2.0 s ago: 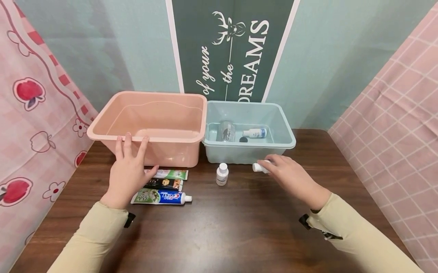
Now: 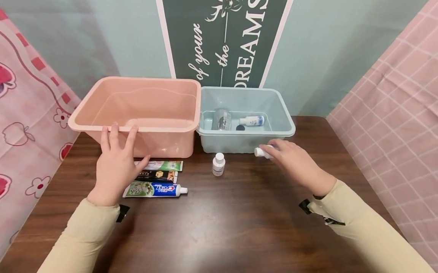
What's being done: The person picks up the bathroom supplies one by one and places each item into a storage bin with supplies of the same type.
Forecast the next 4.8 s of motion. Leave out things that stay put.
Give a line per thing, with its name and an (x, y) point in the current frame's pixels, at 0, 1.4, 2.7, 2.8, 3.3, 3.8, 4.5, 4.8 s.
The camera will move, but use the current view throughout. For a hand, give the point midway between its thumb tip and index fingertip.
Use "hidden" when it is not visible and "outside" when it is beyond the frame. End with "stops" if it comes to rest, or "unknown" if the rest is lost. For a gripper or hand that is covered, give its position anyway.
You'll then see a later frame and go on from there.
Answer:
small white bottle with blue label: (266, 152) (272, 121) (264, 112) (263, 112) (262, 110) (259, 113) (254, 107) (255, 106)
right hand: (272, 154) (278, 122) (268, 112) (268, 111) (269, 110) (265, 111) (260, 106) (261, 106)

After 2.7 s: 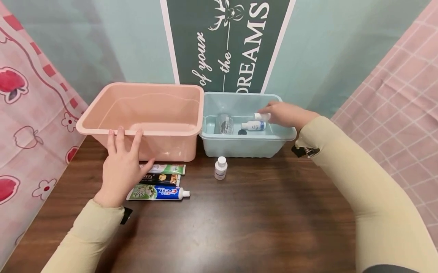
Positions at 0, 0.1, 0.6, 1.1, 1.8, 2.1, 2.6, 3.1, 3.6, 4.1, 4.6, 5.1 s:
small white bottle with blue label: (265, 117) (264, 116) (264, 115) (260, 117) (255, 112) (257, 111) (252, 121) (251, 124) (255, 126) stops
right hand: (269, 117) (269, 116) (270, 114) (266, 116) (261, 110) (263, 111) (258, 122) (258, 122) (259, 113) (260, 114) (260, 126) (265, 132)

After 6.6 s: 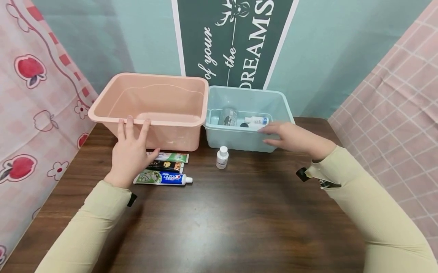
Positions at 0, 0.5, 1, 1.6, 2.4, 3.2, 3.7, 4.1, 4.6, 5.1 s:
right hand: (267, 139) (265, 147) (260, 151) (253, 158) (244, 160) (233, 156) (227, 154) (225, 155) (228, 150) (231, 148)

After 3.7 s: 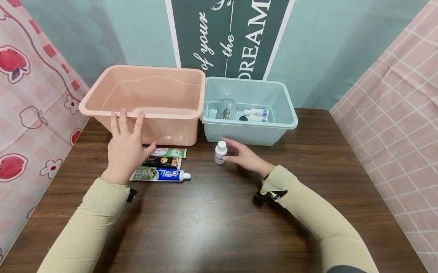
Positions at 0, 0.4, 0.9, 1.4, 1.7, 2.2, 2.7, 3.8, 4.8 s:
small white pill bottle: (220, 152) (220, 152) (223, 149) (227, 149) (227, 150) (225, 152) (222, 152) (225, 154) (238, 152)
right hand: (226, 149) (223, 150) (227, 144) (230, 143) (230, 144) (226, 149) (223, 152) (228, 153) (244, 151)

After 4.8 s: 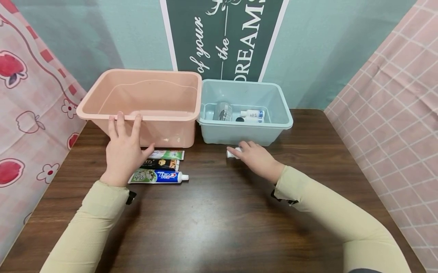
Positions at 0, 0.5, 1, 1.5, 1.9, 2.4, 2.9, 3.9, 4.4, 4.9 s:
small white pill bottle: (235, 152) (239, 152) (243, 150) (246, 151) (251, 151) (252, 150) (255, 150) (261, 144) stops
right hand: (241, 152) (245, 151) (248, 150) (253, 150) (257, 151) (258, 151) (261, 151) (267, 145) stops

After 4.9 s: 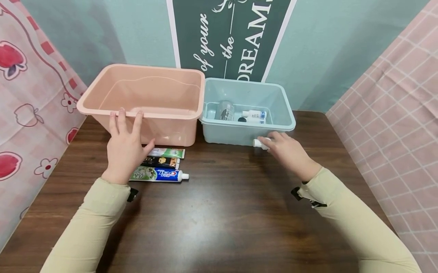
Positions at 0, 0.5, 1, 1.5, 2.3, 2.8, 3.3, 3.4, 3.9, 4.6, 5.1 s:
small white pill bottle: (263, 143) (266, 141) (265, 137) (267, 132) (267, 122) (266, 116) (263, 115) (262, 115) (262, 114) (262, 104) (261, 102)
right hand: (269, 145) (273, 143) (273, 139) (276, 134) (276, 125) (273, 118) (271, 116) (270, 116) (268, 115) (268, 104) (268, 102)

